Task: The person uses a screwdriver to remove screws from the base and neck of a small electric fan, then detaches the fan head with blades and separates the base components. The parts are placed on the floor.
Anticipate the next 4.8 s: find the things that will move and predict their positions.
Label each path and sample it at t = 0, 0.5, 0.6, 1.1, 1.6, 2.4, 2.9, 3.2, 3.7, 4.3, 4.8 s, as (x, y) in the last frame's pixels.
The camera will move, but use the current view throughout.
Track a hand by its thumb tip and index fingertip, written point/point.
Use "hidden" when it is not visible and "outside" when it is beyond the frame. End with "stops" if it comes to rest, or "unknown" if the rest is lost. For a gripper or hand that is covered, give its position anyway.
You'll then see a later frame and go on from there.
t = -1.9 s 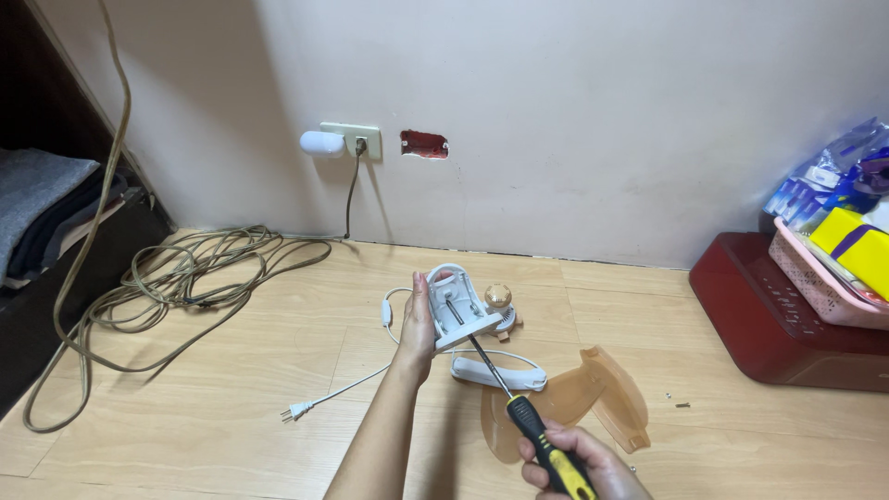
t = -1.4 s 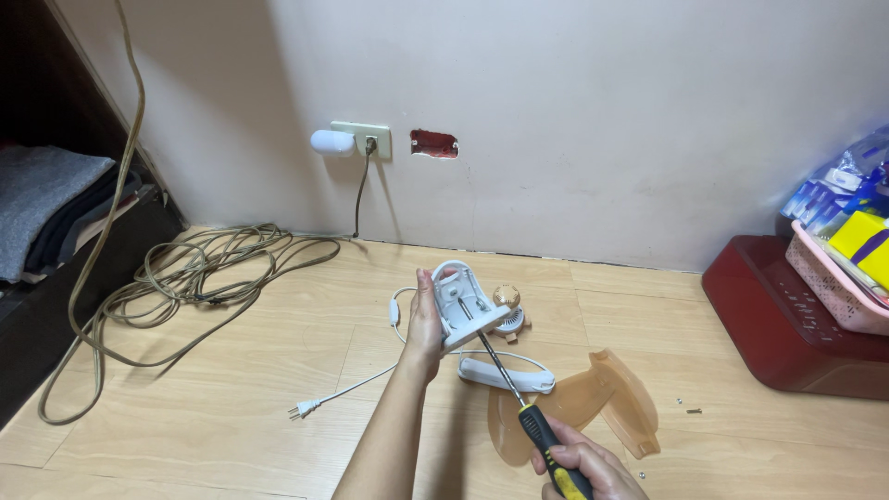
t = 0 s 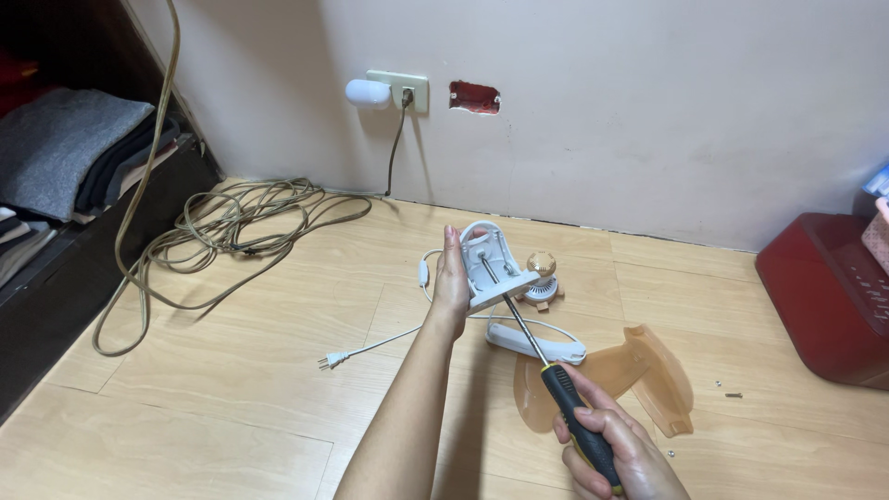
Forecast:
left hand: (447, 226)/(488, 233) (451, 230)/(487, 239) (448, 229)/(487, 239) (451, 228)/(486, 228) (462, 230)/(492, 232) (460, 228)/(486, 227) (453, 234)/(479, 236) (464, 232)/(494, 229) (452, 228)/(484, 225) (450, 231)/(479, 227) (451, 235)/(479, 232)
right hand: (584, 410)/(561, 370) (585, 409)/(564, 385) (589, 409)/(547, 399) (589, 405)/(551, 400) (587, 405)/(573, 394) (571, 402)/(581, 361) (575, 388)/(555, 365) (593, 383)/(546, 356) (569, 401)/(548, 376) (566, 409)/(541, 389) (559, 404)/(564, 374)

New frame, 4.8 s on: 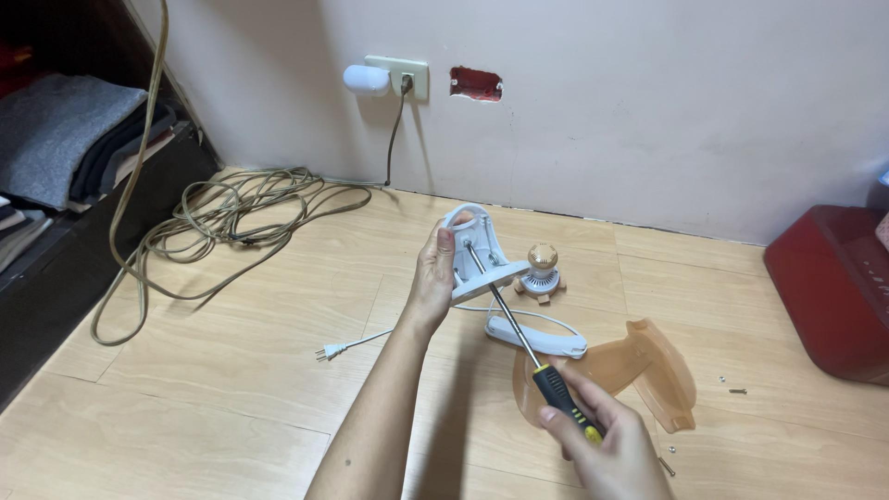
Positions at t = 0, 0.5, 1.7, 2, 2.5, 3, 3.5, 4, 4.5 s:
white plastic fan clamp base: (478, 256) (480, 251) (487, 263) (497, 274) (496, 271) (491, 263) (482, 259) stops
black and yellow screwdriver: (543, 375) (543, 370) (539, 396) (539, 394) (548, 389) (553, 385) (545, 377) stops
left hand: (445, 230)/(474, 226) (457, 227)/(443, 207) (476, 237)/(459, 211) (488, 240)/(471, 227) (469, 239)/(471, 233) (463, 237)/(463, 245) (460, 239)/(454, 243) (466, 245)/(456, 241) (464, 249)/(454, 239)
right hand: (554, 401)/(560, 371) (543, 402)/(565, 364) (559, 412)/(540, 399) (557, 412)/(543, 393) (551, 412)/(557, 391) (583, 406)/(569, 359) (573, 405)/(573, 373) (558, 405)/(568, 372) (555, 401)/(564, 380)

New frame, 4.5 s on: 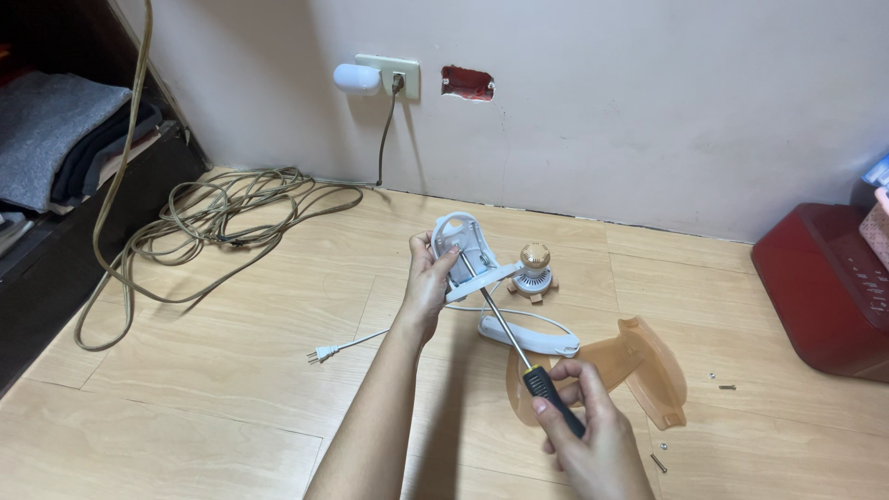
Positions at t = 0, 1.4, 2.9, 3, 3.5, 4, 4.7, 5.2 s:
white plastic fan clamp base: (471, 258) (478, 271) (455, 331) (447, 326) (385, 334) (464, 308) (490, 320) (499, 314)
black and yellow screwdriver: (533, 376) (558, 379) (531, 463) (532, 463) (528, 466) (546, 395) (566, 341) (582, 335)
left hand: (454, 248)/(444, 238) (465, 254)/(453, 240) (493, 358)/(495, 339) (483, 351)/(490, 332) (376, 324)/(363, 315) (449, 301)/(435, 275) (477, 299)/(471, 283) (481, 317)/(482, 279)
right hand: (545, 399)/(554, 378) (555, 393)/(571, 366) (527, 481)/(542, 465) (527, 481)/(542, 463) (522, 486)/(532, 464) (523, 394)/(524, 388) (551, 322)/(542, 335) (557, 319)/(552, 333)

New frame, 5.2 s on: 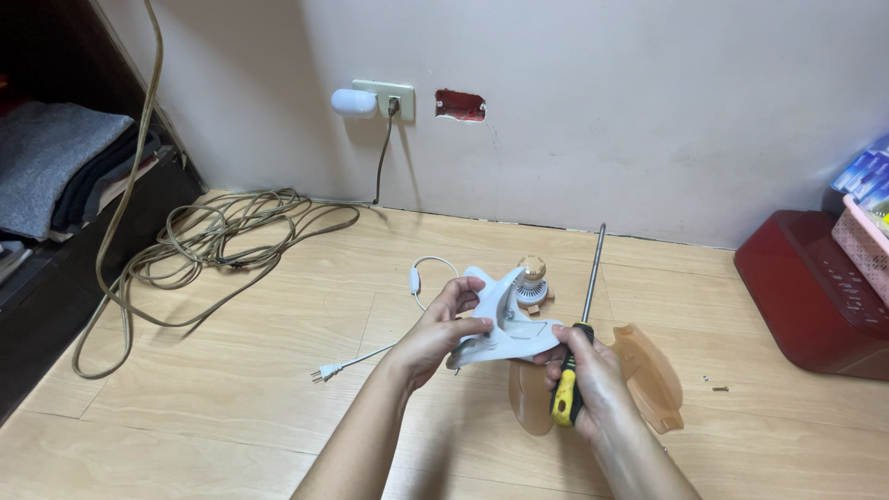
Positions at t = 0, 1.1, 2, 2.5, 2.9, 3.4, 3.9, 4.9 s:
white plastic fan clamp base: (500, 322) (482, 303) (499, 302) (511, 300) (510, 296) (560, 300) (548, 311) (538, 343)
black and yellow screwdriver: (579, 339) (491, 370) (548, 348) (561, 346) (564, 348) (590, 344) (595, 353) (620, 343)
left hand: (484, 326)/(482, 290) (423, 294)/(457, 265) (470, 319)/(466, 271) (503, 323)/(479, 285) (496, 322)/(480, 283) (564, 366)/(535, 275) (554, 336)/(494, 242) (508, 307)/(484, 311)
right hand: (556, 325)/(551, 339) (466, 371)/(489, 368) (514, 354)/(524, 348) (529, 351)/(542, 356) (530, 353)/(541, 338) (574, 322)/(564, 332) (575, 334)/(573, 343) (598, 332)/(591, 344)

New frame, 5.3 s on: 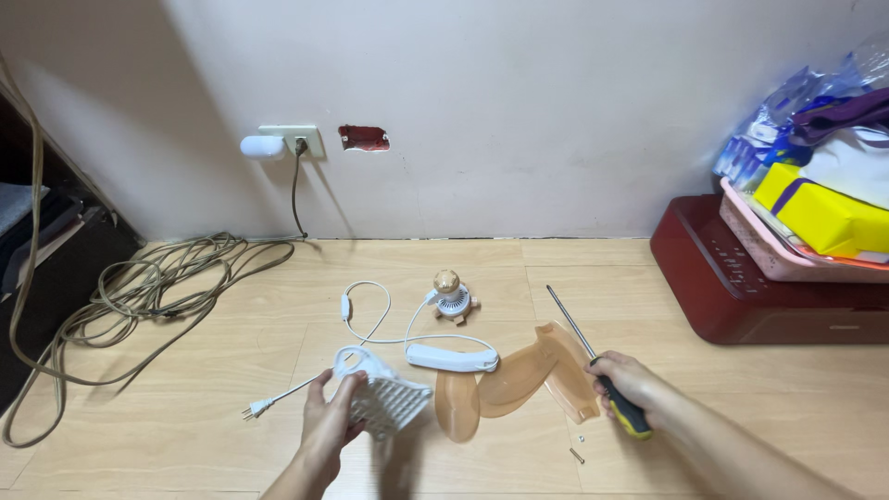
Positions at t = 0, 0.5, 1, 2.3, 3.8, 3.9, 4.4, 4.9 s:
white plastic fan clamp base: (381, 397) (405, 403) (419, 412) (427, 419) stops
black and yellow screwdriver: (599, 367) (563, 357) (559, 357) (564, 415) stops
translucent amber fan blade: (457, 406) (457, 406) (457, 406) (469, 369) (507, 400) (506, 394) (519, 386) (527, 378)
translucent amber fan blade: (514, 381) (514, 381) (514, 381) (543, 343) (521, 394) (519, 388) (533, 380) (537, 372)
translucent amber fan blade: (569, 371) (569, 371) (569, 371) (569, 371) (582, 332) (578, 330) (569, 363) (530, 371)
translucent amber fan blade: hidden hidden hidden hidden hidden hidden (628, 353) (593, 338)
left hand: (362, 376)/(333, 372) (430, 424)/(406, 420) (449, 443)/(408, 417) (493, 396)/(449, 365) (508, 407)/(487, 388) (510, 408)/(487, 382) (510, 389)/(506, 368) (527, 371)/(511, 361)
right hand: (589, 367)/(589, 373) (541, 373)/(555, 358) (530, 379)/(542, 370) (561, 333)/(574, 323) (569, 361)/(604, 326) (568, 367)/(601, 333) (580, 332)/(568, 316) (566, 316)/(579, 302)

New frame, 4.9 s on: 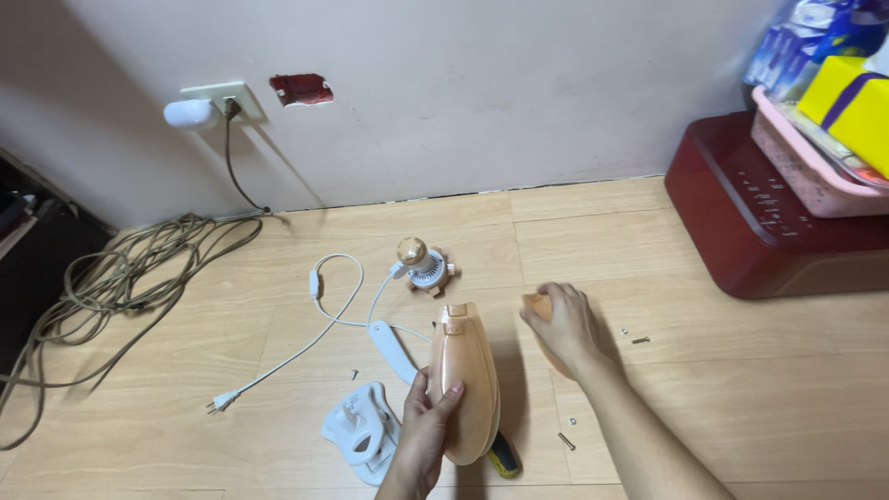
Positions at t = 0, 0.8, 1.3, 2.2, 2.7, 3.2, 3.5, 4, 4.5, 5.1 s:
white curved fan neck: (393, 353) (393, 353) (393, 353) (393, 353) (393, 353) (373, 376) (366, 369) (392, 334) (386, 303) (365, 281)
translucent amber fan blade: (464, 387) (447, 355) (460, 382) (529, 351) (537, 362) (525, 371) stops
translucent amber fan blade: (465, 385) (448, 355) (461, 381) (529, 351) (537, 362) (525, 371) stops
translucent amber fan blade: (465, 381) (446, 355) (459, 382) (529, 351) (537, 362) (525, 371) stops
translucent amber fan blade: (554, 333) (452, 353) (470, 380) (531, 350) (538, 361) (525, 371) stops
white power cord with switch and plug: (335, 319) (335, 319) (335, 319) (335, 319) (335, 319) (335, 319) (335, 319) (335, 319) (354, 309) (380, 331)
left hand: (460, 381)/(450, 366) (427, 352)/(421, 347) (468, 365)/(438, 342) (490, 391)/(453, 358) (447, 460)/(427, 430) (457, 473)/(440, 432) (424, 469)/(417, 438) (378, 372)/(370, 292) (382, 332)/(370, 307) (367, 306)/(356, 284)
right hand: (522, 308)/(541, 290) (464, 348)/(467, 334) (482, 379)/(477, 333) (534, 350)/(547, 326) (542, 361)/(558, 337) (428, 394)/(441, 364) (411, 385)/(421, 370) (449, 320)/(441, 333) (447, 266)/(443, 249) (438, 285)/(441, 285)

